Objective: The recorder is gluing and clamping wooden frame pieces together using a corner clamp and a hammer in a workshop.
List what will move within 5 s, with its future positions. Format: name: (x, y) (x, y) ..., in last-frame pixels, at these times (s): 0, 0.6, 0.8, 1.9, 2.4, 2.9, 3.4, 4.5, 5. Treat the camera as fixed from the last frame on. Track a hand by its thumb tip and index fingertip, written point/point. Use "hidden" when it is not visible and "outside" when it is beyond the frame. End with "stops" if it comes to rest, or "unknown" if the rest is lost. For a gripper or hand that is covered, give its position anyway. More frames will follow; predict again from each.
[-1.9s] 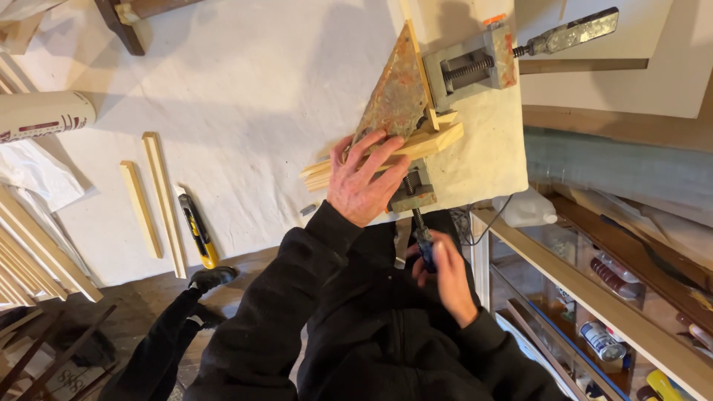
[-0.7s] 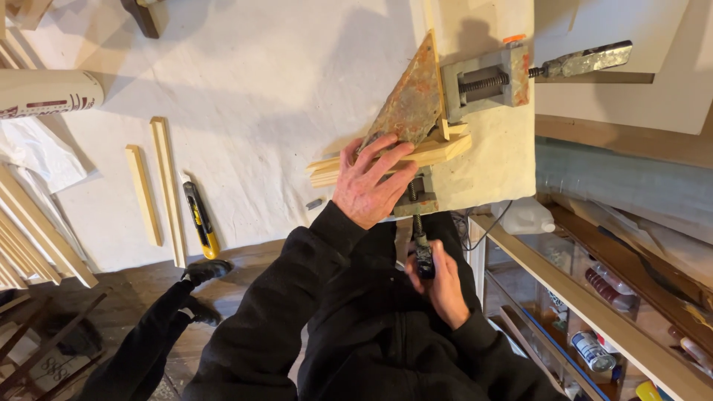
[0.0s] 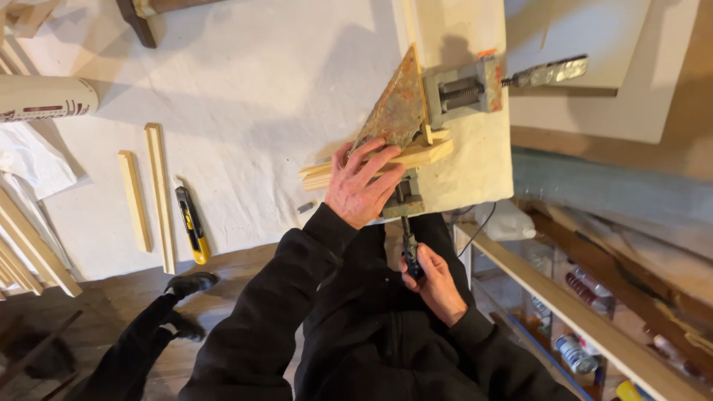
black clamp screw handle: (551, 72) (551, 72) (551, 72) (615, 48) (597, 69) (584, 79) (593, 69) (556, 76) (536, 20)
short wooden frame piece: (405, 156) (362, 176) (366, 174) (360, 166) (361, 165) (364, 164) (365, 166) (358, 168) (419, 135)
long wooden frame strip: (412, 33) (436, 23) (435, 24) (385, 6) stops
left hand: (396, 180)/(400, 169) (434, 185)/(444, 147) (436, 185)/(444, 144) (430, 175)/(441, 147) (431, 175)/(442, 146) (432, 178)/(442, 148) (432, 176)/(440, 149) (426, 174)/(432, 144) (406, 152)/(408, 122)
right hand: (421, 250)/(404, 256) (442, 27)/outside (435, 24)/outside (565, 107)/(574, 68) (567, 89)/(560, 86) (578, 71)/(571, 99) (571, 103)/(569, 71) (539, 97)/(561, 93) (438, 221)/(419, 225)

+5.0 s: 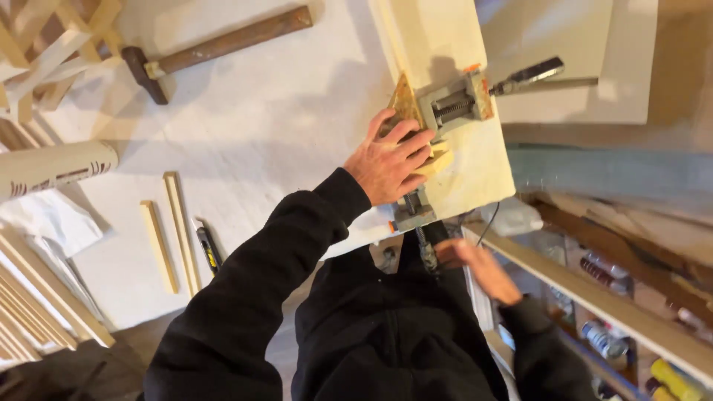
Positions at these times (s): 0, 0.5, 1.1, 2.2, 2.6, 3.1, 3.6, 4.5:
short wooden frame piece: (435, 163) (435, 156) (383, 177) (377, 182) (375, 183) (376, 180) (378, 182) (379, 176)
left hand: (423, 179)/(424, 152) (423, 176)/(423, 146) (345, 168)/(347, 146) (337, 184)/(351, 171) (338, 182)/(353, 168) (338, 180)/(354, 167) (339, 181)/(354, 168) (333, 176)/(345, 162)
right hand: (460, 242)/(442, 246) (421, 251)/(432, 245) (400, 192)/(431, 157) (407, 190)/(416, 167) (407, 192)/(416, 169) (408, 192)/(418, 168) (429, 169)/(450, 161) (438, 157)/(450, 156)

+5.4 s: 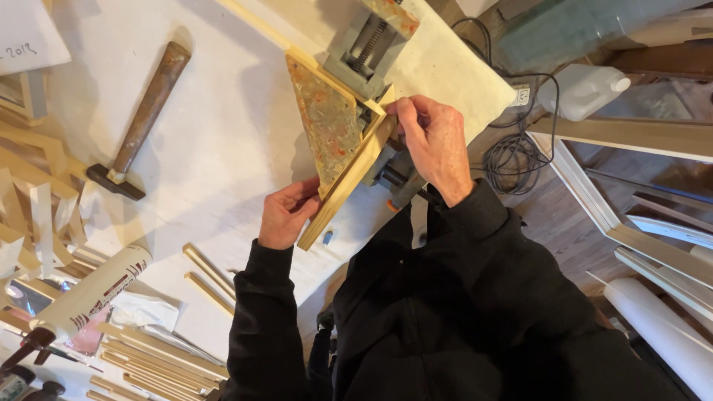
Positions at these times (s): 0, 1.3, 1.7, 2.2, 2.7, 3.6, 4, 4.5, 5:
black clamp screw handle: hidden hidden hidden hidden (459, 217) (445, 212) (429, 200) (442, 216) (442, 216)
right hand: (402, 101)/(391, 112) (388, 187)/(401, 160) (393, 163)/(367, 149) (396, 165)/(369, 149) (449, 225)/(460, 203) (449, 204)/(435, 220) (417, 202)/(433, 204) (369, 113)/(395, 107) (382, 91)/(393, 89)

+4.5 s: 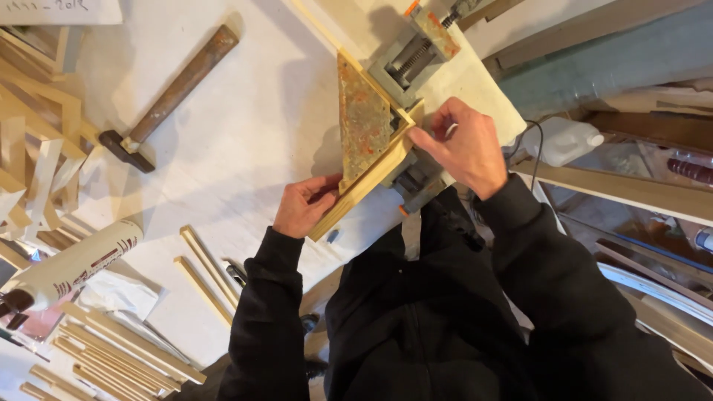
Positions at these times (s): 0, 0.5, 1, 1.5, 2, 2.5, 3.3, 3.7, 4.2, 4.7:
black clamp screw handle: (468, 231) (468, 231) (468, 231) (468, 231) (504, 223) (507, 212) (519, 231) stops
black clamp screw handle: (468, 6) (468, 6) (468, 6) (468, 6) (569, 12) (573, 3) outside stops
short wooden frame piece: (370, 180) (373, 178) (372, 190) (418, 181) stops
small strip of metal V-nails: (332, 235) (332, 235) (332, 235) (332, 235) (332, 235) (332, 235) (390, 226) (452, 300) (457, 325) (470, 322)
left hand: (335, 192)/(341, 174) (341, 190)/(349, 171) (343, 191)/(351, 176) (347, 213)/(331, 199) (521, 209)/(522, 235) (515, 202)/(520, 214) (394, 234)/(385, 228) (456, 302)/(448, 286) (461, 327)/(458, 308) (468, 326)/(472, 310)
right hand: (416, 130)/(440, 130) (433, 113)/(441, 114) (420, 127)/(432, 129) (520, 44)/(523, 18) (569, 18)/outside (576, 18)/outside (543, 105)/(534, 95) (459, 300)/(439, 294) (467, 324)/(452, 321) (481, 324)/(467, 321)

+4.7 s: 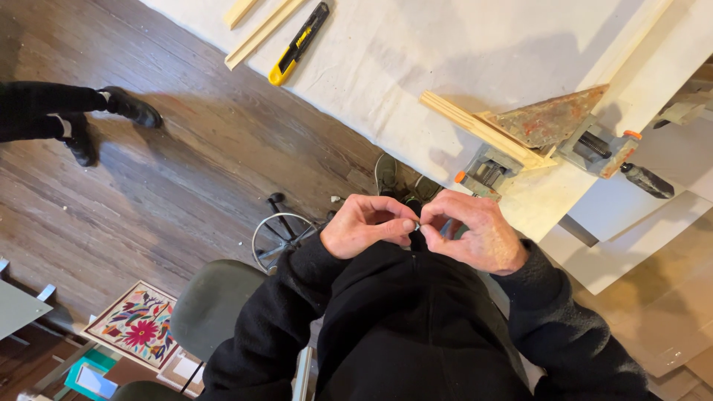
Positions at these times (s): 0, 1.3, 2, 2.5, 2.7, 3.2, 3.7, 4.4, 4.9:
small strip of metal V-nails: (414, 224) (396, 215) (392, 214) (392, 169) (373, 119) (371, 107) stops
single small metal V-nail: hidden hidden hidden (443, 190) (462, 183) (512, 190) (545, 202) (549, 150) (545, 150)
left hand: (404, 225)/(413, 222) (389, 219)/(396, 213) (395, 215)/(403, 212) (385, 167)/(385, 158) (374, 124)/(375, 119) (455, 166)/(466, 153) (548, 210)/(561, 197) (534, 160)/(533, 154) (534, 161)/(534, 157)
right hand: (426, 232)/(426, 219) (407, 226)/(403, 208) (408, 221)/(405, 209) (449, 198)/(444, 193) (471, 188)/(466, 182) (522, 197)/(517, 198) (543, 205)/(537, 214) (562, 156)/(564, 145) (560, 157)/(561, 147)

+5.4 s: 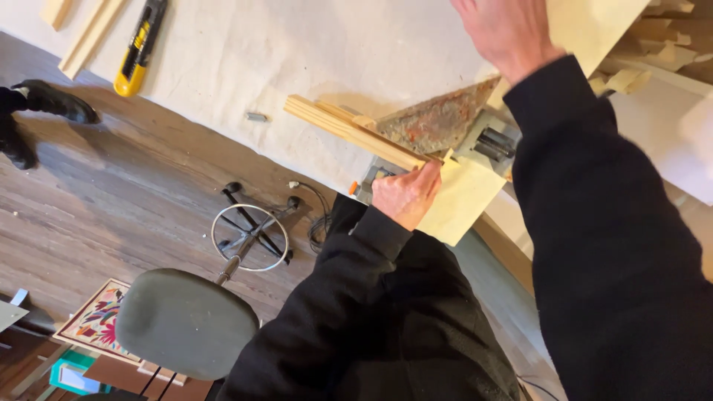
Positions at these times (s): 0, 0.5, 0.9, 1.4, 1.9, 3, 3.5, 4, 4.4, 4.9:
wooden-handled hammer: hidden hidden (596, 200) (493, 223) (481, 227) (468, 230) (479, 232) (505, 249) (487, 237) (463, 220)
left hand: (439, 173)/(437, 167) (437, 176)/(439, 164) (433, 174)/(433, 172) (434, 172)/(432, 169) (434, 172)/(430, 172) (434, 172)/(427, 173) (431, 172)/(426, 172) (428, 181)/(436, 115) stops

